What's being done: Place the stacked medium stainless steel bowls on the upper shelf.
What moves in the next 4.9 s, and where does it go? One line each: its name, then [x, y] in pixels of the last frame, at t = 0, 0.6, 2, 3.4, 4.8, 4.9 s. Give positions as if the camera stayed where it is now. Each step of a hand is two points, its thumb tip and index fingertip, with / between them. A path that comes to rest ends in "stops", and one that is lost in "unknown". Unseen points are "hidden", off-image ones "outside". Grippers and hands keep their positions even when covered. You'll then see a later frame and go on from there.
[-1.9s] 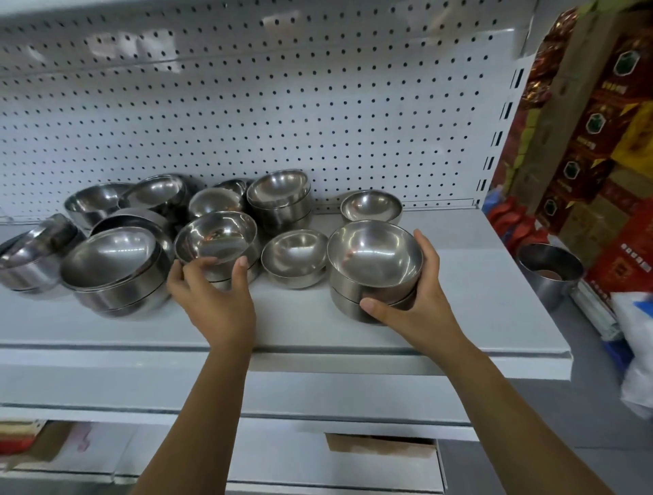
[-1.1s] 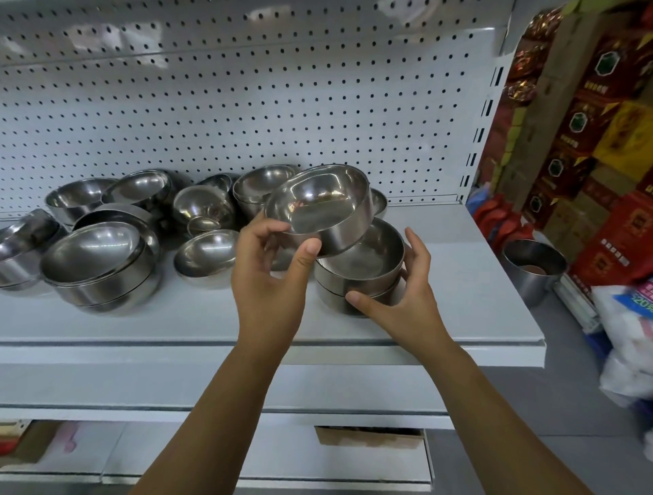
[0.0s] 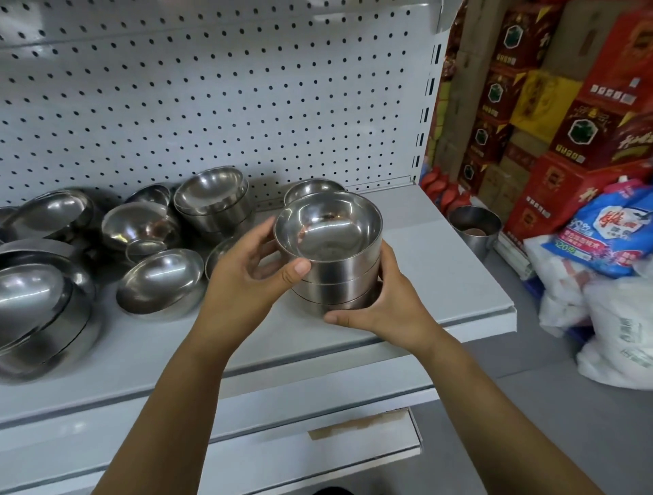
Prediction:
medium steel bowl: [329, 237] [482, 279] outside outside hidden hidden
pair of nested medium steel bowls: [335, 291] [449, 347] outside outside hidden hidden
left hand: [309, 267]/[291, 213] [433, 284]/[435, 235] outside outside unknown
right hand: [325, 319]/[357, 233] [420, 367]/[525, 295] outside outside unknown

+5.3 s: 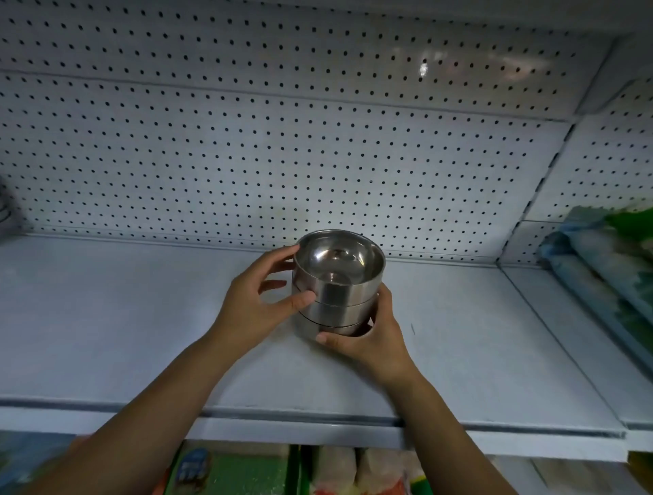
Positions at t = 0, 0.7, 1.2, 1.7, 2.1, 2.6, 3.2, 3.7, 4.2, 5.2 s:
medium steel bowl: [339, 265] [316, 251] [281, 217] [275, 210] [275, 212] [275, 212] hidden hidden hidden hidden
pair of nested medium steel bowls: [334, 316] [311, 298] [278, 258] [273, 250] [273, 251] [273, 251] hidden hidden hidden hidden
left hand: [312, 296]/[299, 248] [286, 278]/[282, 241] [249, 241]/[251, 209] [241, 242]/[245, 200] [221, 297]/[218, 254] [91, 439]/[76, 393] unknown
right hand: [318, 341]/[359, 277] [294, 322]/[341, 265] [267, 276]/[309, 236] [264, 269]/[304, 231] [267, 307]/[297, 271] [134, 401]/[145, 346] unknown

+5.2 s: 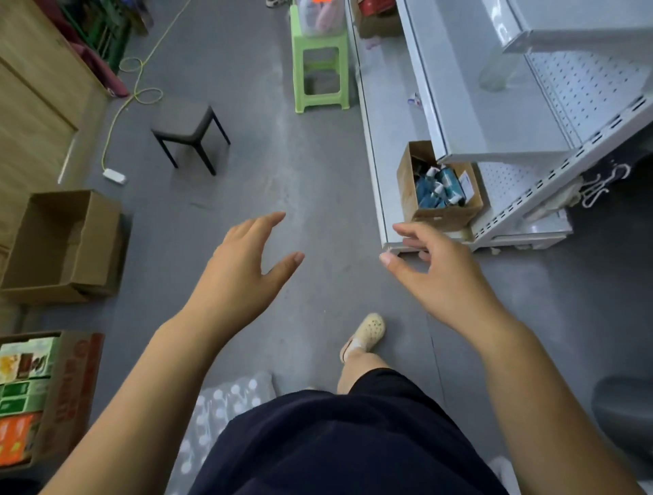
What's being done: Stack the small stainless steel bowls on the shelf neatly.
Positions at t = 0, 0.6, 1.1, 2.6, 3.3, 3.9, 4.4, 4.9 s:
left hand: [302, 245]/[283, 202] [361, 68]/[342, 40] outside outside outside outside outside outside
right hand: [384, 248]/[392, 216] [411, 49]/[415, 27] outside outside outside outside outside outside

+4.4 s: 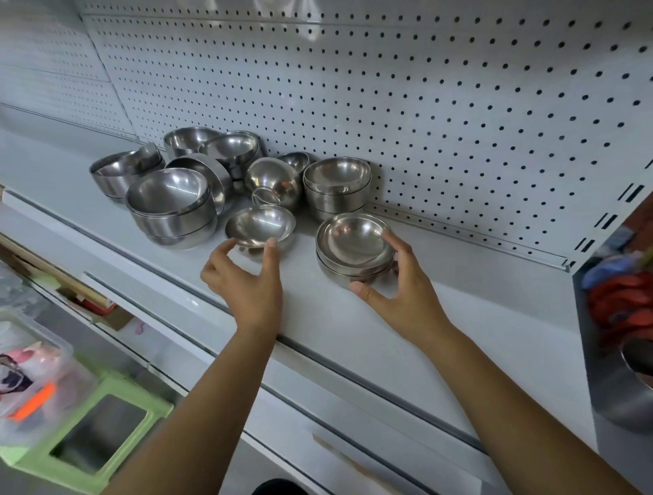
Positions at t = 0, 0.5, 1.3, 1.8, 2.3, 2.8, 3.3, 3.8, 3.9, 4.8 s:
small steel bowl: [355, 242] [355, 242] [355, 242] [355, 242] [360, 272] [366, 273] [414, 260] stops
small steel bowl: [349, 276] [349, 276] [349, 276] [349, 276] [352, 284] [359, 285] [406, 273] stops
small steel bowl: [260, 231] [261, 231] [338, 219] [352, 239] [356, 237] [364, 237] [410, 229] [407, 228] [407, 229] [408, 248]
small steel bowl: [338, 175] [338, 175] [338, 175] [338, 175] [338, 175] [338, 175] [338, 175] [344, 174] [344, 176] [407, 206]
left hand: [276, 243]/[242, 240] [282, 244]/[244, 233] [334, 243]/[314, 206] [341, 260]/[328, 221] [337, 254]/[323, 216] [340, 257]/[334, 221] [333, 192]/[321, 179] [338, 188]/[335, 192] [338, 182]/[335, 189] [389, 227]/[388, 227]
right hand: [354, 286]/[383, 232] [352, 287]/[384, 232] [353, 289]/[391, 231] [354, 290]/[392, 230] [362, 282]/[395, 225] [355, 293]/[397, 224] [392, 280]/[440, 224] stops

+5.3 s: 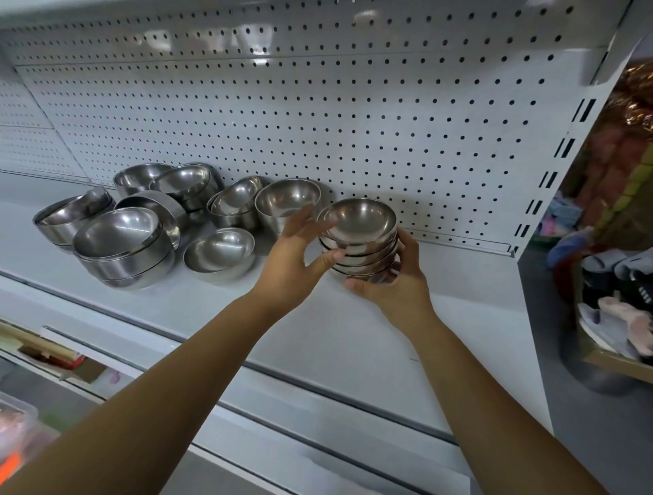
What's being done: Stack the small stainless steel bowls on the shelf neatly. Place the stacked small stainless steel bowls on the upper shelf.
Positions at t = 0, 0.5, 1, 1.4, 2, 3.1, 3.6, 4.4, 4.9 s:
small steel bowl: [361, 268] [362, 270] [357, 270] [357, 268] [356, 270] [365, 270] [358, 271] [268, 355] outside
small steel bowl: [362, 279] [362, 279] [360, 278] [361, 278] [361, 278] [363, 279] [359, 281] [314, 347] [342, 470]
small steel bowl: [361, 258] [361, 259] [360, 258] [360, 256] [360, 257] [362, 260] [359, 261] [320, 320] [356, 434]
small steel bowl: [357, 225] [359, 225] [360, 225] [360, 224] [359, 225] [361, 249] [359, 249] [325, 302] [371, 404]
small steel bowl: [219, 254] [219, 254] [219, 254] [205, 255] [209, 206] [372, 211] [355, 210] [195, 303] [271, 445]
left hand: [341, 255]/[339, 228] [335, 250]/[324, 216] [262, 261]/[243, 248] [241, 265]/[233, 274] [271, 223]/[266, 226] [356, 237]/[328, 196] [343, 244]/[331, 207] [295, 311]/[298, 229] [327, 452]/[348, 301]
right hand: [346, 288]/[388, 231] [347, 286]/[389, 233] [348, 285]/[392, 228] [346, 284]/[385, 234] [348, 285]/[380, 242] [349, 287]/[379, 247] [347, 292]/[374, 258] [307, 358]/[351, 310] [338, 485]/[414, 431]

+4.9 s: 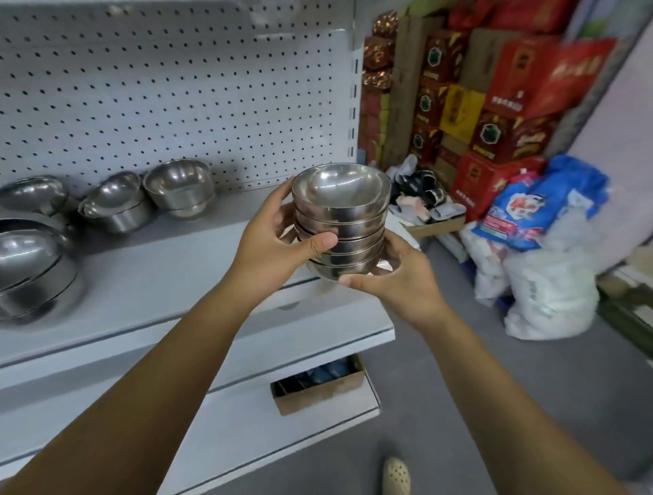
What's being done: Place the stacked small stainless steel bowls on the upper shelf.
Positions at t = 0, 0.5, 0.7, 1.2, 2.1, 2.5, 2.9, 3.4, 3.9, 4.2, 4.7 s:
small steel bowl: [343, 260] [506, 243] [609, 232] outside outside outside outside outside outside outside outside
small steel bowl: [343, 272] [503, 254] [605, 244] outside outside outside outside outside outside outside outside
small steel bowl: [343, 246] [509, 228] [615, 218] outside outside outside outside outside outside outside outside
small steel bowl: [342, 230] [512, 210] [619, 201] outside outside outside outside outside outside outside outside
small steel bowl: [341, 192] [533, 168] outside outside outside outside outside outside outside outside outside
left hand: [341, 242]/[307, 182] [512, 217]/[482, 154] [630, 205]/[588, 139] outside outside outside outside outside outside outside outside
right hand: [345, 281]/[362, 239] [496, 261]/[523, 220] [596, 249]/[623, 213] outside outside outside outside outside outside outside outside

